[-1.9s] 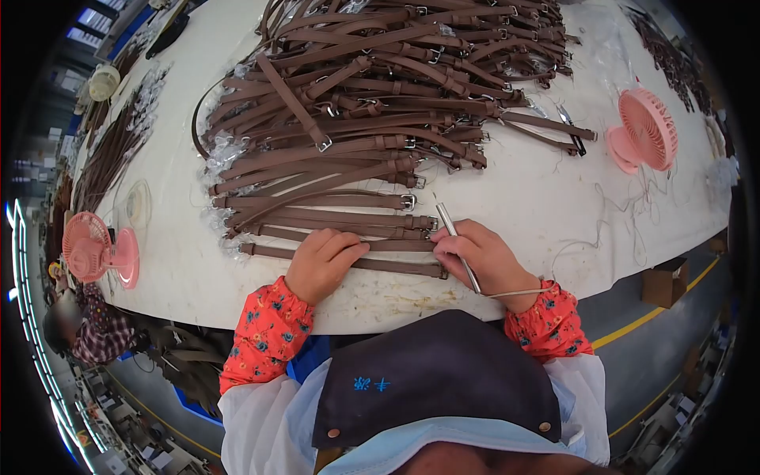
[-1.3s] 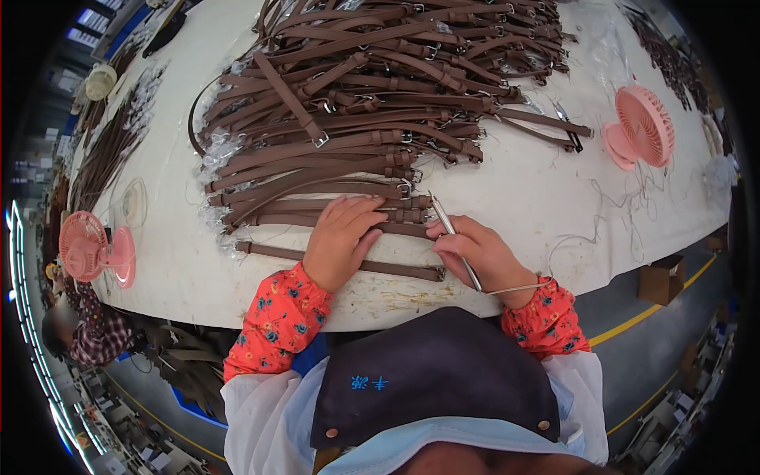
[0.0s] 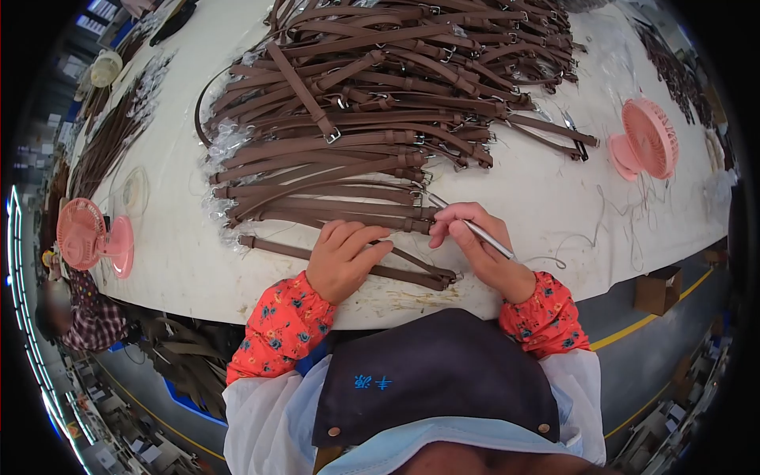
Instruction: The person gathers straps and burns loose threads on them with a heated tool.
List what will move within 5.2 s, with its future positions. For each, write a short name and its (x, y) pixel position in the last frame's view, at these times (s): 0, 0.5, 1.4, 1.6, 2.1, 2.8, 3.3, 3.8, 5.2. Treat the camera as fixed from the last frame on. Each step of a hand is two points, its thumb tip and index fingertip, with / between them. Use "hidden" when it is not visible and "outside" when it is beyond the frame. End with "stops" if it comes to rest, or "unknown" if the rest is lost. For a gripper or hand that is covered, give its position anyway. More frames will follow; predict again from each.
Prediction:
silver corded heated pen tool: (473, 227) (483, 242) (496, 246) (493, 245) (487, 245) (487, 245) (491, 241) (489, 241) (504, 236)
left hand: (370, 254)/(386, 243) (368, 255)/(376, 242) (420, 261)/(421, 252) (421, 258)/(420, 249) (422, 257)/(420, 249) (423, 257)/(421, 249) (425, 251)/(422, 244) (426, 250)/(422, 244) (430, 262)/(438, 249)
right hand: (450, 229)/(437, 220) (457, 240)/(445, 226) (474, 243)/(460, 254) (470, 243)/(457, 255) (466, 243)/(454, 257) (465, 244)/(453, 256) (470, 239)/(457, 249) (468, 238)/(454, 250) (498, 229)/(475, 234)

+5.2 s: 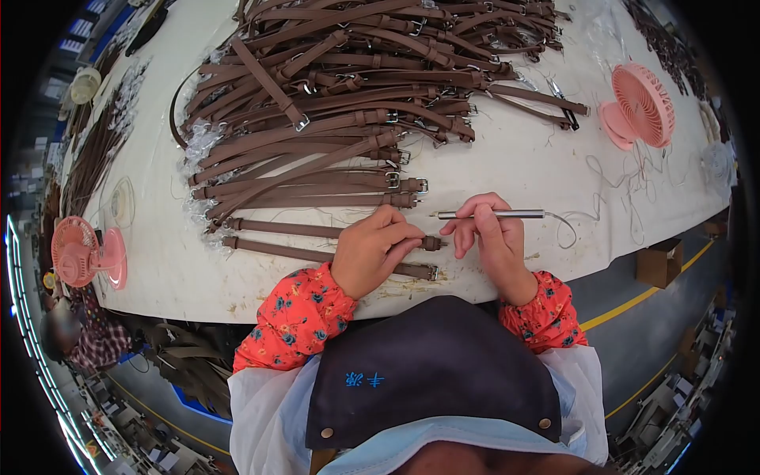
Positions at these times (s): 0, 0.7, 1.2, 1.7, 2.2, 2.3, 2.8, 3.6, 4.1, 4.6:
silver corded heated pen tool: (489, 214) (479, 221) (474, 222) (475, 222) (477, 223) (475, 224) (480, 222) (472, 225) (472, 225) (486, 218)
left hand: (414, 246)/(421, 232) (406, 234)/(405, 229) unknown
right hand: (482, 206)/(459, 214) (455, 219)/(442, 234) (451, 221)/(438, 234) (451, 220)/(438, 235) (456, 221)/(443, 236) (454, 222)/(441, 238) (463, 216)/(448, 232) (447, 225)/(438, 241) (446, 225)/(437, 241) (470, 216)/(451, 222)

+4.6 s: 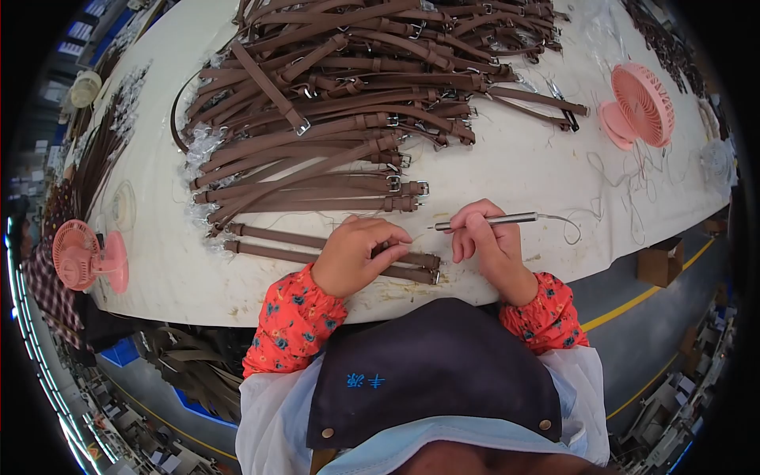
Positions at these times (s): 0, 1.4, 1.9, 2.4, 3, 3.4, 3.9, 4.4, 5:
silver corded heated pen tool: (487, 221) (448, 238) (452, 237) (480, 222) stops
brown leather strap with buckle: (318, 204) (332, 227) stops
left hand: (401, 249)/(402, 238) (379, 241)/(381, 224) (403, 242)/(407, 227) (403, 240)/(403, 234) (405, 235)/(403, 227) (406, 238)/(405, 233) (404, 235)/(402, 227) (405, 242)/(407, 234) (406, 241)/(406, 232)
right hand: (471, 218)/(452, 225) (427, 250)/(428, 234) (431, 247)/(432, 230) (462, 220)/(453, 208) (454, 223)/(442, 229) stops

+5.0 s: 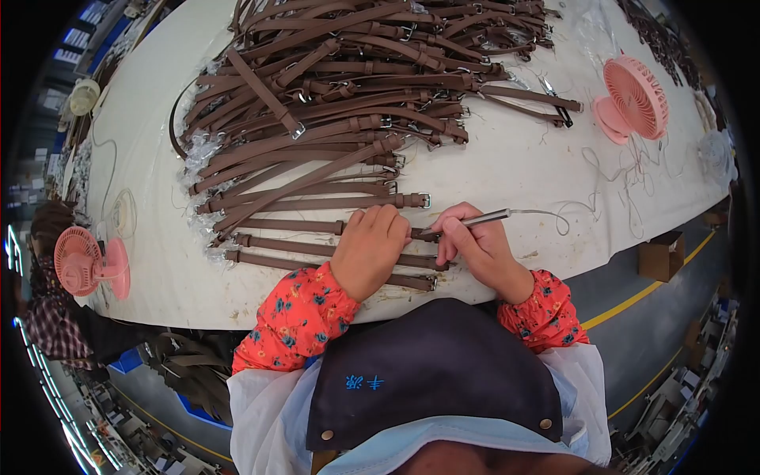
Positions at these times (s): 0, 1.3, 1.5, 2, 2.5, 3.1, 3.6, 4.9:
left hand: (402, 241)/(402, 232) (402, 234)/(404, 229) (402, 234)/(404, 229) (391, 225)/(392, 212) (396, 245)/(395, 239) (399, 229)/(400, 225) (398, 229)/(398, 226) (397, 240)/(397, 234)
right hand: (447, 222)/(436, 232) (444, 224)/(434, 233) (443, 223)/(434, 233) (449, 221)/(437, 229) (462, 216)/(447, 219) (447, 225)/(435, 232) stops

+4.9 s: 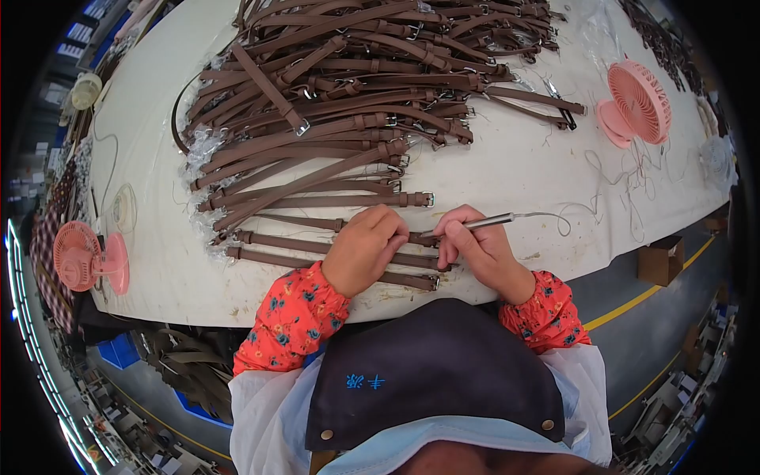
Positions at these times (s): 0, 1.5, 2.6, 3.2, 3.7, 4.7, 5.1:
silver corded heated pen tool: (475, 223) hidden (485, 219) (485, 218) (484, 217) (488, 217) (491, 218)
brown leather strap with buckle: (334, 224) (333, 224) (322, 260) stops
left hand: (400, 239)/(400, 233) (398, 229)/(397, 224) (112, 444)/outside (241, 466)/(403, 97) (303, 460)/(457, 180) (230, 385)/(173, 132) (375, 229)/(382, 209)

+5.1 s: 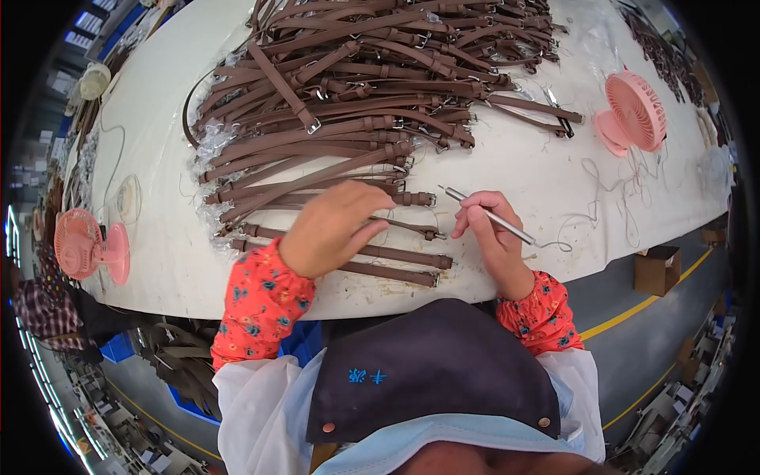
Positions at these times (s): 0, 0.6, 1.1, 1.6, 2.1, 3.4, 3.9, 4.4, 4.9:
silver corded heated pen tool: (490, 216) (442, 215) (440, 240) (461, 228) (451, 228) (462, 211) stops
brown leather strap with buckle: (325, 198) (325, 206) (330, 231) (333, 240) stops
brown leather strap with buckle: (306, 186) (306, 186) (306, 186) (317, 210) (330, 213) stops
left hand: (380, 224)/(388, 205) (395, 233)/(398, 206) (333, 233)/(336, 217) (381, 222)/(383, 206) (377, 206)/(385, 187) (398, 221)/(392, 214) (395, 217)/(389, 209) (398, 214)/(397, 207) (398, 212)/(395, 207)
right hand: (471, 210)/(461, 204) (427, 224)/(424, 210) (425, 253)/(423, 245) (434, 234)/(433, 224) (433, 232)/(433, 219) (439, 208)/(426, 221) (438, 209)/(425, 220) stops

